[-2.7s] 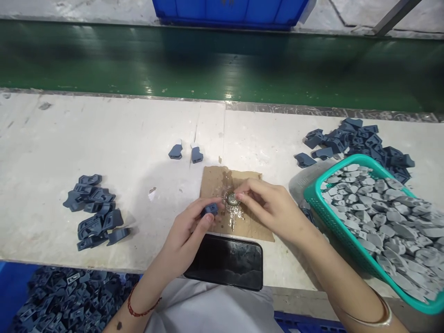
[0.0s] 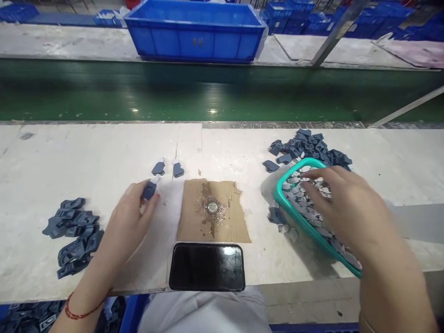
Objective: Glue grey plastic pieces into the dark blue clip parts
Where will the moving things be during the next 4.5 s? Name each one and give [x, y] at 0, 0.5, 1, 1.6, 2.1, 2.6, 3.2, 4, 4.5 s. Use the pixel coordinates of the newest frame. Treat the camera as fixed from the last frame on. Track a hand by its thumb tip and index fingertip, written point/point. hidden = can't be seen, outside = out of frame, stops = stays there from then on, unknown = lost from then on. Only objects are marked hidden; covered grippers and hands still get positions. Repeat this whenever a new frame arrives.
dark blue clip part: [73, 203] [73, 203] [73, 203] [58, 190] [174, 216] [186, 218] [180, 215] [189, 221] [196, 226]
small grey plastic piece: hidden hidden [267, 189] [219, 199] [214, 206] [219, 200] [219, 198] [211, 218] [210, 219]
left hand: [160, 195]/[156, 185] [117, 200]/[108, 187] [89, 206]/[72, 196] [79, 192]/[77, 185] [174, 217]/[176, 209] [190, 222]/[190, 212] [186, 215]/[178, 214] [194, 225]/[186, 218] [200, 227]/[193, 227]
right hand: [302, 185]/[300, 183] [323, 195]/[318, 190] [252, 194]/[244, 191] [213, 194]/[218, 201] [211, 203]/[216, 211] [215, 196]/[219, 204] [215, 194]/[215, 197] [207, 207]/[213, 216] [205, 209]/[215, 223]

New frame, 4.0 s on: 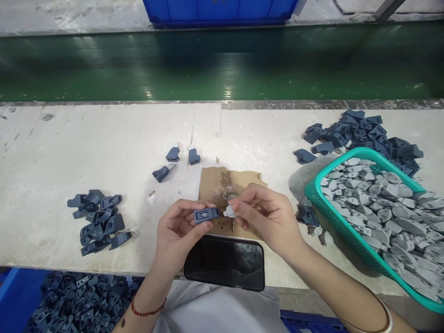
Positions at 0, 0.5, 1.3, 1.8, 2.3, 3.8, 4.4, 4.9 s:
dark blue clip part: [206, 215] [214, 221] [213, 222] [215, 218] [211, 227] [168, 170] stops
small grey plastic piece: [230, 212] [229, 213] [225, 215] [225, 218] [225, 221] [177, 163] stops
dark blue clip part: hidden hidden hidden hidden hidden [104, 203] [120, 193] [196, 205]
left hand: [212, 219]/[204, 211] [219, 223]/[211, 222] [219, 224]/[222, 230] [222, 220]/[221, 234] [216, 233]/[228, 220] [121, 198]/[113, 187] [127, 193]/[125, 192] [204, 209]/[203, 200]
right hand: [230, 203]/[234, 212] [226, 204]/[237, 220] [223, 213]/[228, 224] [223, 213]/[231, 224] [229, 227]/[236, 241] [299, 193]/[288, 188] [241, 195]/[232, 193] [242, 200]/[234, 200]

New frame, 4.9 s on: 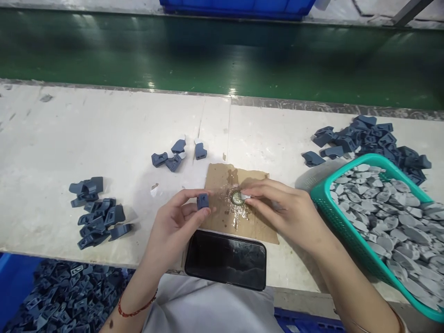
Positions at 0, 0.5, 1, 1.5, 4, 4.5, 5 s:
dark blue clip part: [203, 201] [215, 206] [219, 212] [218, 214] [161, 173] [156, 173] [156, 173]
small grey plastic piece: [246, 197] [247, 196] [236, 204] [230, 209] [172, 173] stops
dark blue clip part: [94, 184] [94, 184] [94, 184] [94, 184] [94, 184] [90, 184] [151, 194]
left hand: [211, 205]/[210, 196] [222, 212]/[226, 205] [226, 216]/[228, 212] [224, 216]/[229, 210] [176, 188]/[166, 166] [104, 179]/[98, 185] [161, 197]/[163, 184]
right hand: [249, 199]/[241, 198] [249, 198]/[245, 197] [239, 206]/[237, 205] [233, 210]/[230, 211] unknown

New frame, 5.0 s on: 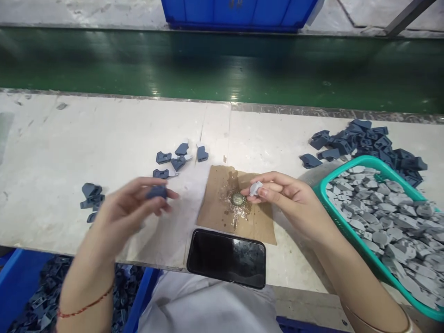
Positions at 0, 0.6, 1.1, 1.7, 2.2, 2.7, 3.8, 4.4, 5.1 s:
dark blue clip part: [157, 192] [215, 198] [221, 206] [219, 202] [225, 209] [230, 211] [232, 213] [228, 218] [219, 207]
small grey plastic piece: [255, 189] [249, 191] [244, 194] [251, 193] [245, 200] [243, 200] hidden [243, 214] [235, 203]
left hand: [166, 195]/[167, 183] [221, 205]/[224, 196] [224, 212]/[227, 199] [219, 211]/[215, 203] [226, 220]/[217, 216] [229, 221]/[228, 226] [234, 219]/[242, 207] [236, 219]/[222, 235] [222, 208]/[225, 207]
right hand: [254, 189]/[248, 183] [245, 191]/[250, 195] [243, 194]/[252, 205] [249, 186]/[258, 199] [245, 191]/[252, 207] [242, 190]/[252, 208] [242, 200]/[245, 215] [243, 213]/[251, 229] [269, 202]/[263, 212]

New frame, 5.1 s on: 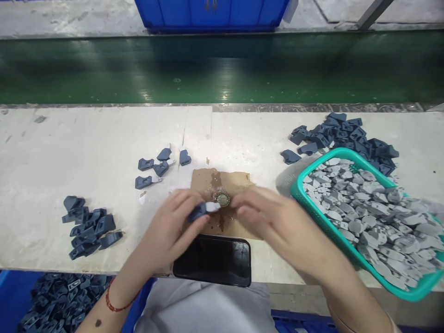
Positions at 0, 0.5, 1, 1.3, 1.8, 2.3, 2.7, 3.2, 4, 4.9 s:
dark blue clip part: [198, 211] [161, 175] stops
small grey plastic piece: [212, 206] [189, 189] [171, 176] stops
dark blue clip part: [72, 203] [72, 203] [72, 203] [70, 197] [159, 201] [194, 210] [192, 208] [198, 207] [204, 211] [202, 216]
small grey plastic piece: hidden hidden [269, 189] [225, 189] [228, 192] [220, 199] [220, 199] [225, 198] [211, 206] [214, 211]
left hand: [202, 212]/[205, 210] [165, 185]/[164, 167] [97, 196]/[76, 188] [83, 193]/[80, 193] [161, 203]/[160, 197] [198, 209]/[198, 204] [197, 209]/[199, 205] [202, 209]/[208, 207] [208, 215]/[213, 213] [206, 217]/[211, 215]
right hand: [243, 203]/[241, 212] [326, 199]/[329, 206] [263, 197]/[250, 187] [222, 192]/[220, 188] [226, 191]/[226, 193] [222, 202]/[220, 207] [222, 202]/[222, 207] [224, 193]/[224, 200] [210, 201]/[210, 209] [210, 211]/[220, 224]

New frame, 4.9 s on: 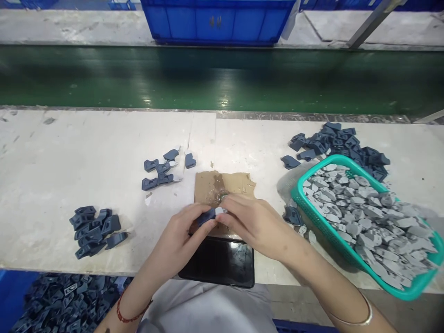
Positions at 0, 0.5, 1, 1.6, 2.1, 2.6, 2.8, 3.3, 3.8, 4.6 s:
dark blue clip part: [207, 216] [160, 177] stops
small grey plastic piece: [219, 212] [170, 176] stops
dark blue clip part: [85, 212] [85, 212] [85, 212] [79, 203] [154, 204] [195, 214] [200, 211] [208, 206] [203, 211] [206, 218]
small grey plastic piece: hidden hidden [292, 191] [227, 200] [225, 201] [227, 201] [230, 197] [228, 199] [225, 206] [220, 212]
left hand: [212, 217]/[216, 215] [165, 182]/[169, 171] [101, 206]/[85, 196] [91, 206]/[83, 204] [160, 207]/[160, 197] [205, 219]/[200, 214] [209, 217]/[206, 207] [211, 211]/[203, 199] [208, 217]/[197, 210] [216, 227]/[214, 212]
right hand: [217, 211]/[226, 223] [321, 196]/[321, 198] [290, 195]/[285, 190] [230, 201]/[223, 200] [229, 204]/[221, 202] [231, 203]/[223, 202] [233, 198]/[225, 197] [227, 199]/[227, 196] [225, 209]/[225, 206] [221, 211]/[220, 212]

